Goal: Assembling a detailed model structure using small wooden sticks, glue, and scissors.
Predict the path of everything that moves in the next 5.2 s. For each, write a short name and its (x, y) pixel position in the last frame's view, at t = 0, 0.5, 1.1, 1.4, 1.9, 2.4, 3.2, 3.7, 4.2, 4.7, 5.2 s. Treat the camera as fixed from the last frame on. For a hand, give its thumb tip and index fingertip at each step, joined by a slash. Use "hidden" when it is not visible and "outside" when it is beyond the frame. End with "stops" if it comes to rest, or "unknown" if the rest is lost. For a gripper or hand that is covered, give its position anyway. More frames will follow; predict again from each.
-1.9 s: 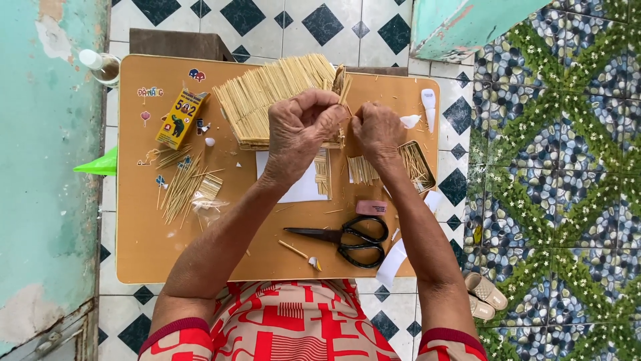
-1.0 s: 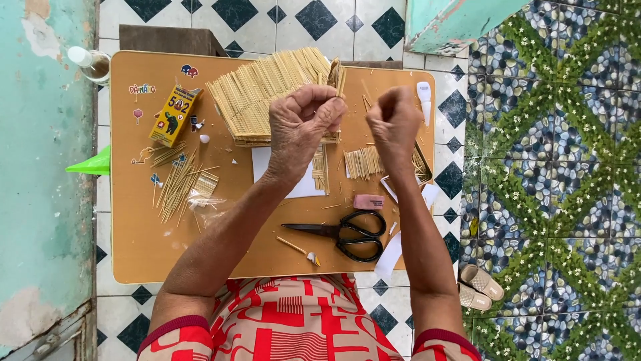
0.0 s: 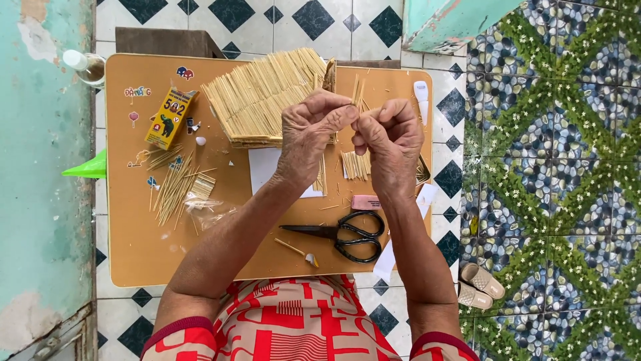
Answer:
small bunch of wooden sticks: (358, 94) (359, 99) (367, 111) (372, 110) (366, 111) (356, 106) (357, 110) (361, 117) (351, 109) (346, 107) (345, 104)
left hand: (364, 110)/(358, 106) (355, 111)/(357, 113) (364, 117)/(365, 113) (367, 118)/(364, 115) (366, 117)/(365, 118) (341, 107)/(353, 104) (347, 114)/(356, 115) (349, 131)/(356, 127) (348, 122)/(348, 122) (345, 119)/(342, 121) (342, 117)/(341, 119)
right hand: (366, 116)/(385, 118) (361, 118)/(375, 114) (355, 117)/(361, 111) (360, 111)/(367, 109) (363, 108)/(365, 113) (355, 113)/(355, 113) (350, 115)/(354, 117) (359, 125)/(362, 120) (371, 95)/(365, 95) (372, 111)/(379, 114) (373, 109)/(379, 108)

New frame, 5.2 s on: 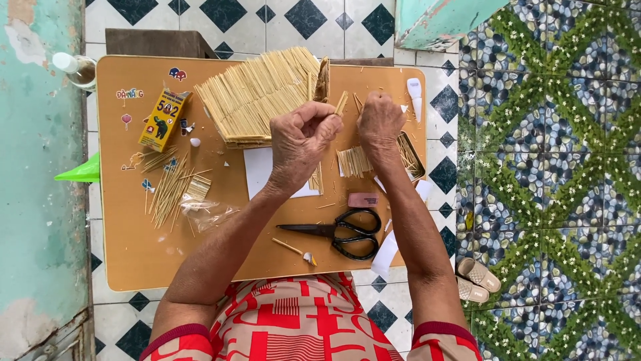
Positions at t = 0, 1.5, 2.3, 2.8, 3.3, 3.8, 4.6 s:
small bunch of wooden sticks: (340, 104) (340, 96) (345, 96) (347, 96) (358, 105) (369, 113) (363, 118)
left hand: (338, 117)/(337, 119) (339, 109)/(337, 107) (347, 108)/(344, 102) (349, 109)/(347, 106) (359, 117)/(357, 115) (370, 126)/(368, 114) (355, 118)/(362, 111)
right hand: (368, 108)/(375, 106) (363, 112)/(361, 104) (351, 116)/(369, 105) (345, 117)/(365, 109) (351, 115)/(356, 104) (363, 114)/(369, 106) (356, 122)/(362, 124)

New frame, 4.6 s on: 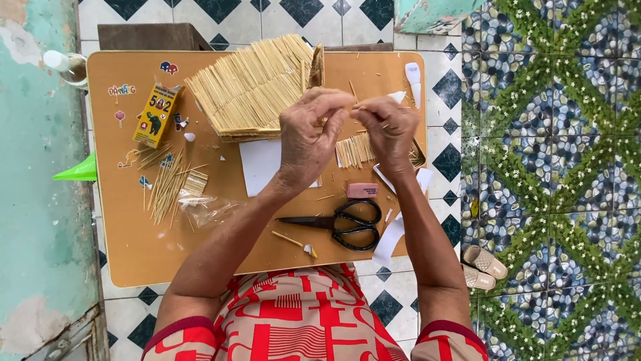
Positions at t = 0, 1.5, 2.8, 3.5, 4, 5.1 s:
small bunch of wooden sticks: (357, 105) (354, 104) (362, 114) (347, 115) (359, 120) (365, 115)
left hand: (347, 106)/(355, 98) (341, 110)/(349, 110) (343, 117)/(348, 116) (341, 116)/(347, 118) (340, 123)/(350, 123) (360, 135)/(361, 128)
right hand: (350, 111)/(356, 112) (348, 110)/(352, 112) (355, 115)/(361, 119) (347, 117)/(350, 119) (353, 131)/(360, 127) (357, 126)/(366, 127)

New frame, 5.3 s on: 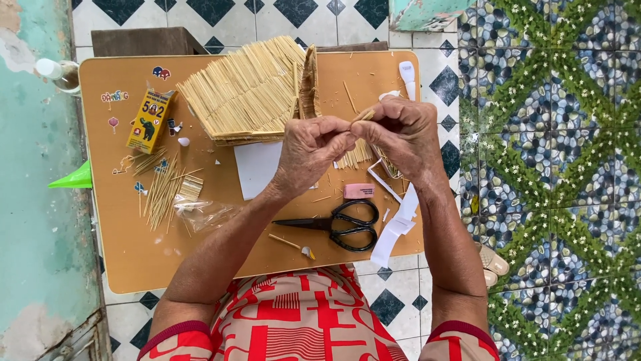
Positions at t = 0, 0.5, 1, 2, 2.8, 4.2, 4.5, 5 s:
black scissors: (330, 224) (330, 224) (329, 227) (366, 221) (471, 148) (413, 146) (413, 145) (416, 152)
small bunch of wooden sticks: (362, 116) (346, 114) (338, 112) (330, 78) (365, 80) (394, 109) (395, 110) (401, 119)
left hand: (353, 134)/(355, 130) (338, 127)/(339, 131) (333, 128)/(335, 130) (325, 97)/(326, 98) (357, 102)/(358, 101) (381, 127)/(381, 127) (382, 129)/(380, 129) (388, 135)/(386, 138)
right hand: (354, 129)/(362, 127) (389, 157)/(390, 158) (354, 237)/(350, 215) (373, 240)/(364, 215) (419, 176)/(436, 156) (398, 185)/(414, 143) (398, 186)/(414, 143) (405, 173)/(421, 155)

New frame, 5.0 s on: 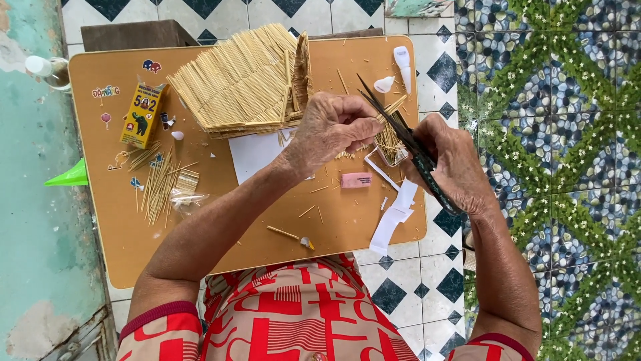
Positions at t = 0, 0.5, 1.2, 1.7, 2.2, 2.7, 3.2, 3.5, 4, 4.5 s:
black scissors: (409, 141) (412, 145) (415, 143) (414, 172) (327, 221) (324, 219) stops
small bunch of wooden sticks: (392, 108) (398, 113) (388, 127) (343, 87) (330, 94) (298, 102) (271, 122) (258, 138) (257, 149) (255, 147)
left hand: (379, 125)/(377, 128) (385, 131)/(384, 134) (382, 135)/(382, 137) (339, 98)/(343, 94) (330, 104)/(332, 103) (300, 109)/(303, 107) (270, 127)/(275, 125) (260, 140)/(262, 138) (262, 152)/(265, 151) (260, 150)/(262, 149)
right hand: (400, 163)/(415, 145) (408, 170)/(418, 153) (417, 154)/(420, 153) (405, 179)/(423, 163) (350, 232)/(342, 207) (345, 230)/(339, 207) (340, 196)/(333, 185) (315, 167)/(303, 152) (320, 159)/(311, 147) (324, 159)/(315, 151)

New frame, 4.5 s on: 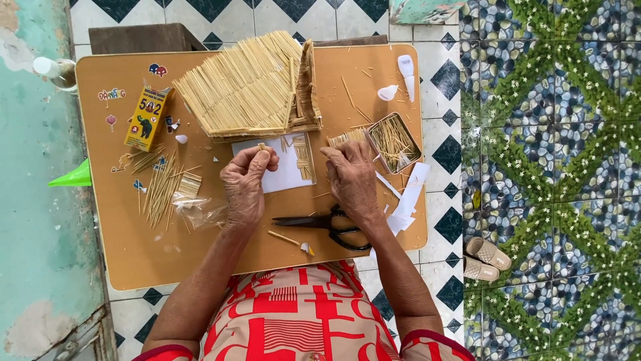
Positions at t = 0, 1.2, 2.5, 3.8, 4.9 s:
small bunch of wooden sticks: (262, 147) (279, 149) (280, 151) (271, 157) (277, 156)
left hand: (267, 150)/(269, 149) (282, 152)/(284, 151) (284, 153)/(286, 153) (275, 159)/(277, 158) (281, 160)/(283, 159)
right hand: (330, 160)/(322, 152) (308, 168)/(314, 171) (322, 164)/(320, 162) (325, 184)/(330, 185) (324, 157)/(329, 152)

